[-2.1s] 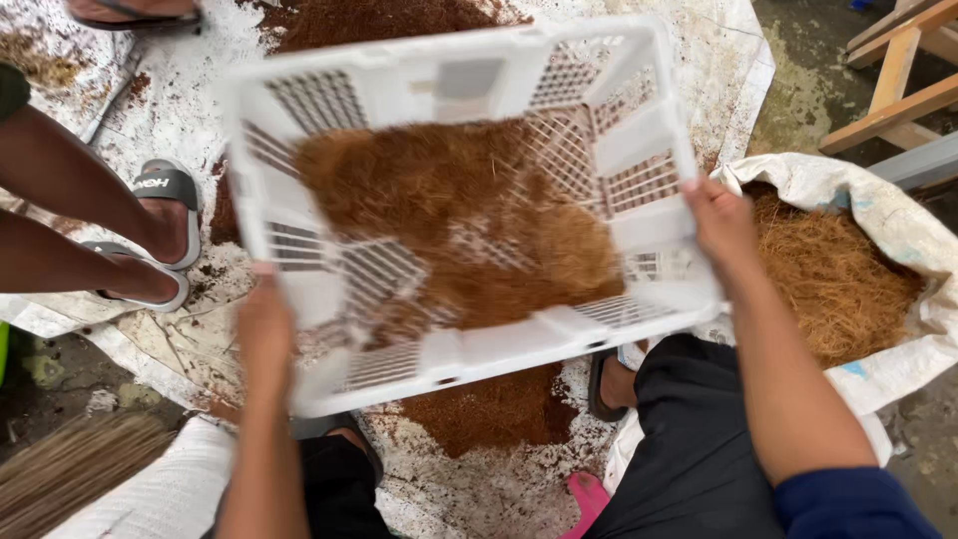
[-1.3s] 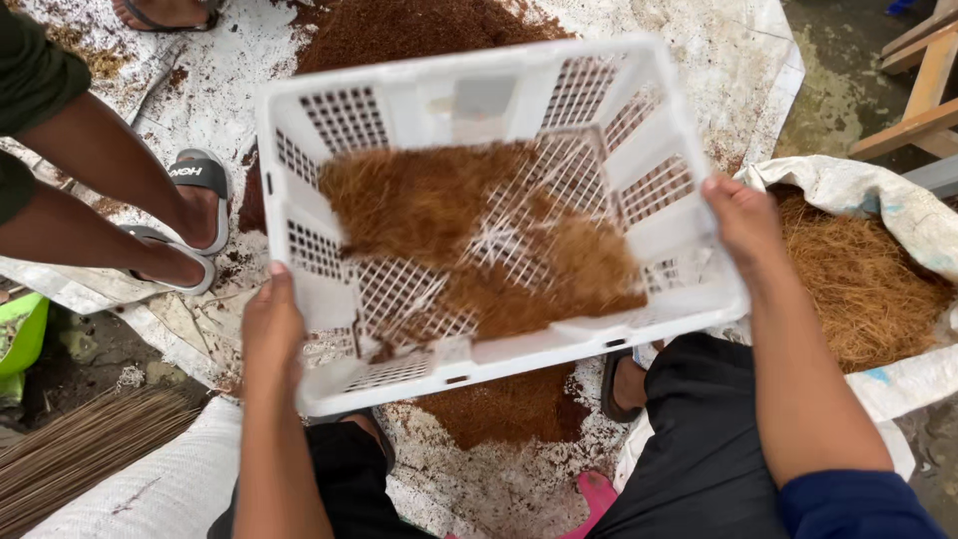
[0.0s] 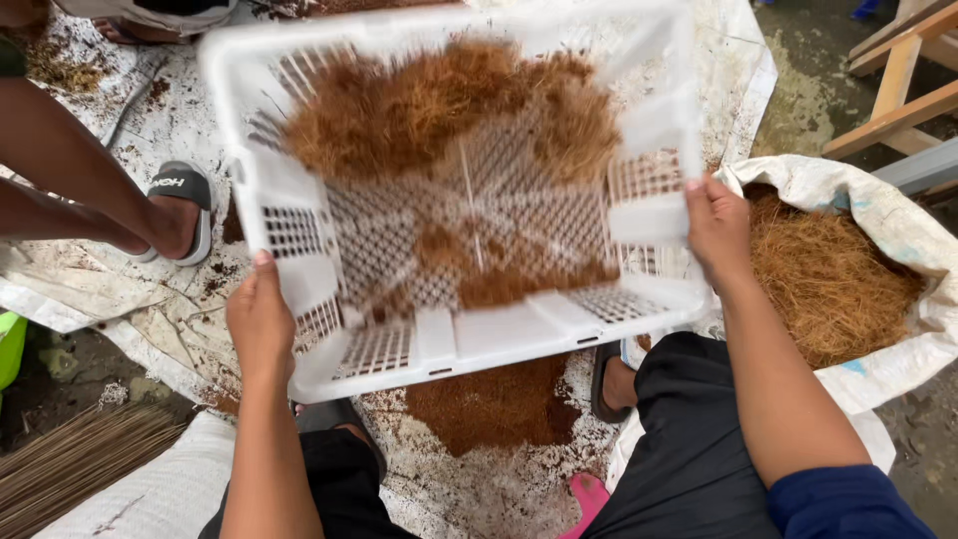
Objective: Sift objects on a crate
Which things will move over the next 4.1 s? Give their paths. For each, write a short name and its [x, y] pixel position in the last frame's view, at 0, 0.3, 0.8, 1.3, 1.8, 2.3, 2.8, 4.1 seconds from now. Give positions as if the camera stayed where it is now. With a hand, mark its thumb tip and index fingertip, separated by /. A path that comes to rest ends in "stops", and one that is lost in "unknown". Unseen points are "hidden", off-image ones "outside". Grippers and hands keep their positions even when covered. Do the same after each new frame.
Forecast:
white plastic crate: [464, 207] [454, 180] [467, 218] [456, 163] [455, 176] [438, 270] [486, 237] [466, 211]
clump of brown coconut fiber: [449, 111] [444, 124] [453, 161] [449, 113] [447, 112] [488, 201] [471, 175] [496, 155]
left hand: [258, 266]/[293, 284] [244, 266]/[280, 291] [255, 268]/[291, 293] [220, 265]/[269, 312] [229, 258]/[268, 303] [225, 275]/[238, 318] [252, 286]/[268, 328] [264, 268]/[286, 292]
right hand: [695, 180]/[677, 176] [712, 171]/[691, 163] [682, 186]/[673, 177] [724, 176]/[704, 171] [706, 173]/[683, 165] [614, 233]/[598, 239] [653, 215]/[644, 208] [690, 188]/[678, 174]

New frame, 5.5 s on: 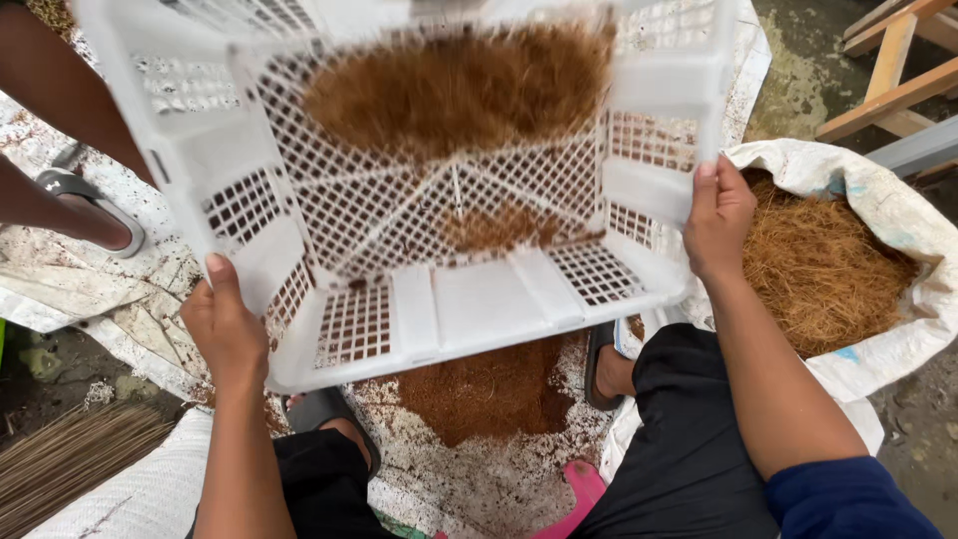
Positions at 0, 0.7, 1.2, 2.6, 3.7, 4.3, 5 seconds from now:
white plastic crate: [442, 162] [477, 240] [458, 236] [452, 168] [470, 221] [437, 200] [455, 218]
clump of brown coconut fiber: [457, 90] [433, 208] [495, 200] [471, 161] [455, 229] [504, 204] [513, 157]
left hand: [214, 259]/[254, 299] [287, 286]/[300, 315] [270, 262]/[288, 301] [227, 261]/[275, 271] [217, 266]/[236, 297] [197, 237]/[214, 298] [234, 255]/[270, 294]
right hand: [701, 163]/[683, 154] [689, 183]/[680, 193] [683, 186]/[674, 176] [734, 172]/[714, 168] [668, 187]/[651, 198] [682, 178]/[659, 176] [685, 190]/[671, 182]

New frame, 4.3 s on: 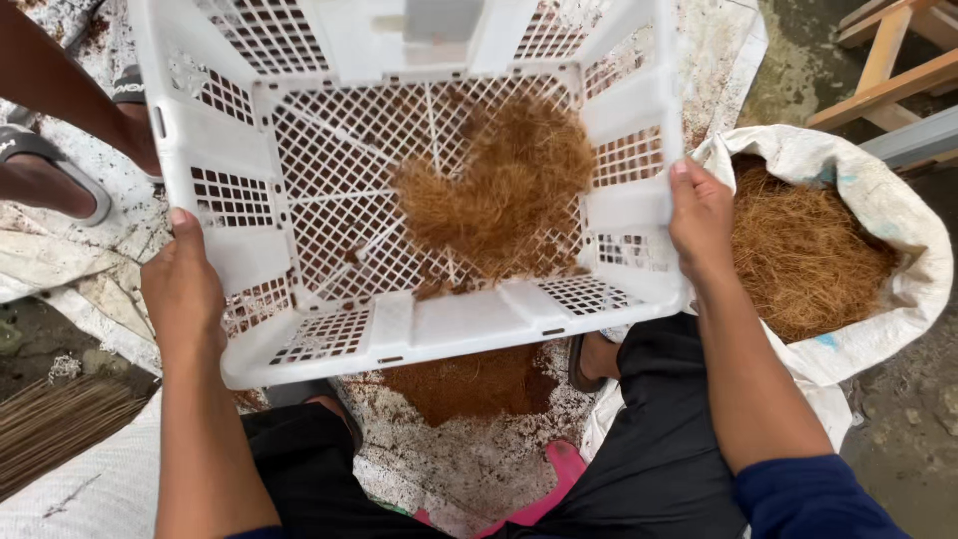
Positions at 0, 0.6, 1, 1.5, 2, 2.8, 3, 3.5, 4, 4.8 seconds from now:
white plastic crate: [431, 180] [449, 200] [445, 186] [440, 202] [440, 213] [470, 311] [477, 298] [470, 307] [474, 303] [474, 293]
clump of brown coconut fiber: [501, 187] [511, 138] [500, 129] [491, 115] [479, 147] [484, 264] [490, 259] [447, 282] [438, 316] [408, 325]
left hand: [173, 210]/[192, 276] [213, 231]/[252, 273] [202, 238]/[240, 272] [224, 241]/[253, 282] [238, 237]/[250, 273] [366, 344]/[348, 343] [379, 348]/[356, 354] [367, 357]/[339, 359] [370, 357]/[343, 363] [371, 355]/[349, 353]
right hand: [682, 168]/[659, 164] [684, 180]/[670, 171] [682, 177]/[667, 169] [659, 192]/[632, 202] [650, 210]/[644, 193] [547, 289]/[557, 266] [505, 258]/[536, 244] [459, 295]/[468, 276] [473, 263]/[491, 251] [423, 359]/[412, 319]

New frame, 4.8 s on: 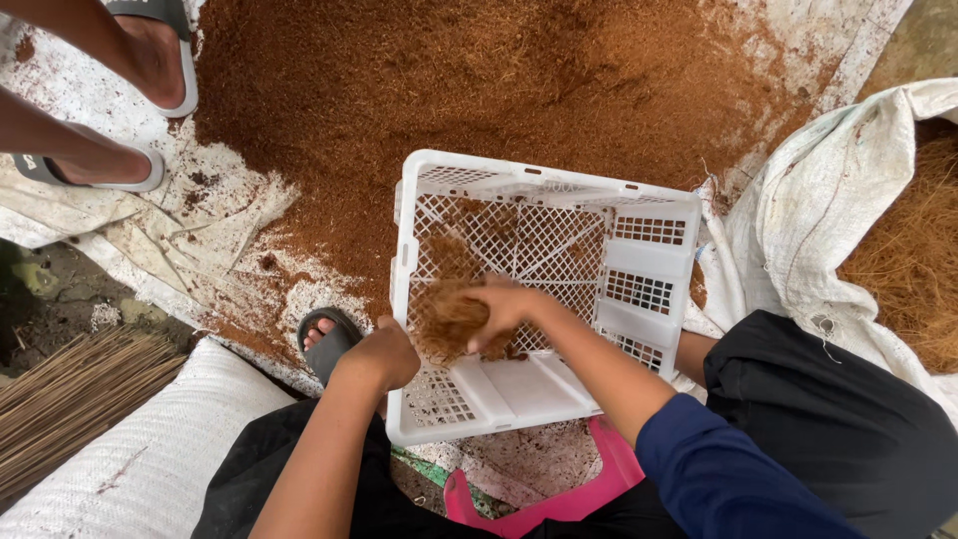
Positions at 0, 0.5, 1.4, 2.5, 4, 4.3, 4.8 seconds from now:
clump of brown coconut fiber: [454, 311] [468, 319] [476, 305] [483, 306] [503, 262] [513, 273] [515, 282]
left hand: [415, 362]/[389, 351] [421, 356]/[390, 343] [432, 349]/[395, 336] [436, 332]/[395, 319] [421, 338]/[378, 327] [424, 332]/[380, 320] [424, 344]/[379, 328]
right hand: [470, 357]/[456, 301] [436, 255]/[434, 241] [470, 199]/[478, 191] [483, 261]/[488, 252] [513, 308]/[551, 282] [485, 351]/[516, 348] [488, 340]/[494, 356]

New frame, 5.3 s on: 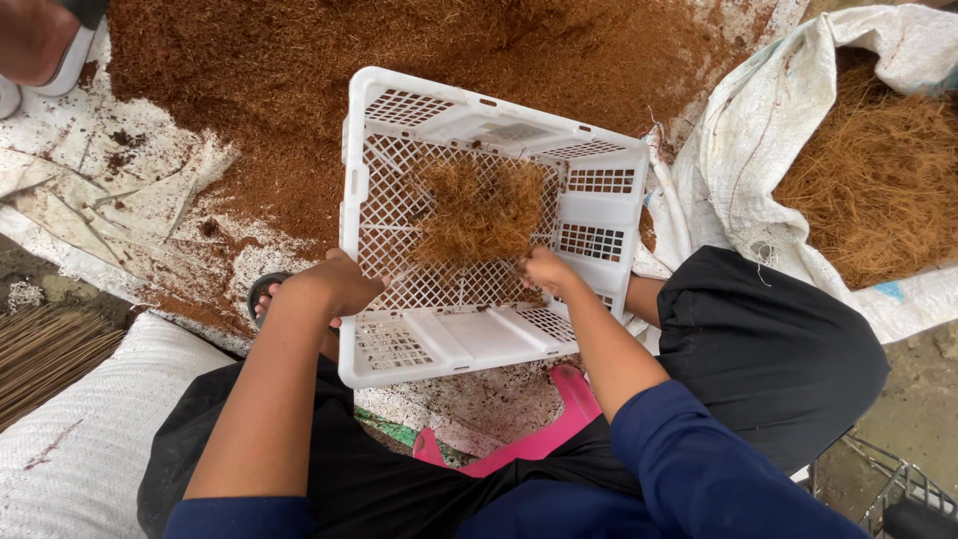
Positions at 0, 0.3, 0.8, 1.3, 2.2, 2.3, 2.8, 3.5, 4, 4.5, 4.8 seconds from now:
white plastic crate: [482, 231] [485, 233] [489, 230] [487, 221] [301, 163] [360, 185] [504, 156] [484, 130] [547, 157] [548, 223] [563, 220]
clump of brown coconut fiber: [477, 214] [481, 210] [485, 208] [484, 202] [304, 118] [366, 132] [507, 129] [568, 100] [660, 121] [609, 196] [566, 199]
left hand: [383, 278]/[333, 269] [387, 275]/[332, 273] [386, 283]/[334, 280] [396, 250]/[334, 225] [84, 319]/[89, 322] [113, 318]/[135, 300] [274, 246]/[258, 238] [163, 203]/[196, 226] [146, 171]/[191, 224] [291, 252]/[289, 239] [302, 253]/[297, 238]
right hand: [522, 256]/[521, 271] [544, 244]/[546, 276] [526, 266]/[534, 268] [544, 269]/[547, 264] [715, 179]/[717, 211] [798, 79]/[778, 91] [799, 114]/[816, 120] [818, 145]/[810, 128] [860, 262]/[820, 271] [769, 95]/[770, 79] [589, 153]/[612, 113]

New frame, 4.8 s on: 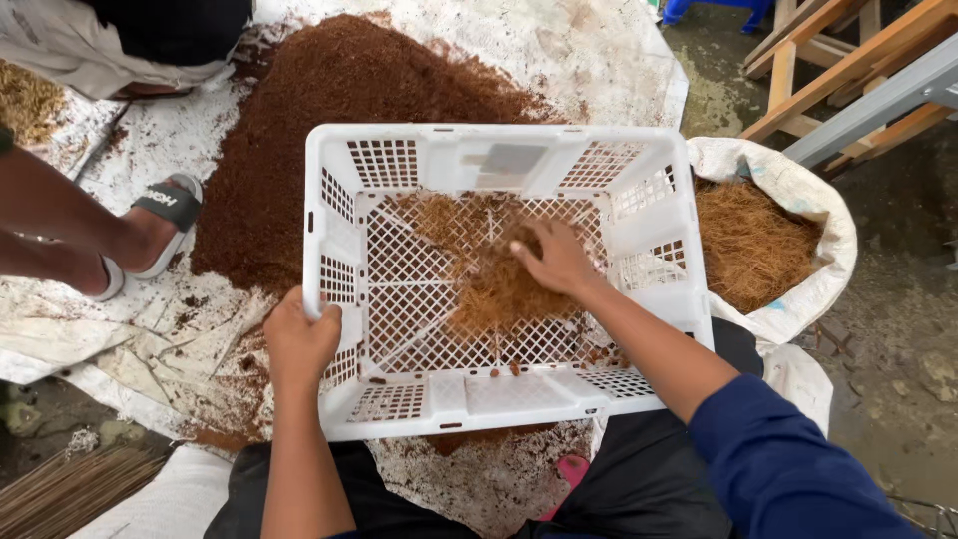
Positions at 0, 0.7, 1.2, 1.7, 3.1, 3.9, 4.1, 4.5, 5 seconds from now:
white plastic crate: [497, 280] [501, 264] [496, 271] [498, 273] [488, 277] [463, 278] [462, 279] [468, 283] [515, 292]
clump of brown coconut fiber: [506, 277] [516, 262] [521, 291] [497, 316] [519, 298] [704, 209] [695, 216] [692, 217] hidden
left hand: [337, 316]/[334, 312] [337, 310]/[340, 306] [328, 314]/[331, 305] [328, 317]/[330, 311] [322, 307]/[320, 297] [284, 295]/[285, 304] [284, 301]/[283, 305] [288, 302]/[282, 304] [353, 310]/[344, 312]
right hand: [510, 244]/[523, 223] [451, 240]/[462, 208] [480, 323]/[483, 279] [521, 325]/[445, 302] [515, 317]/[516, 270] [686, 222]/[710, 179] [655, 247]/[657, 216] [656, 236]/[664, 213] [587, 252]/[569, 234]

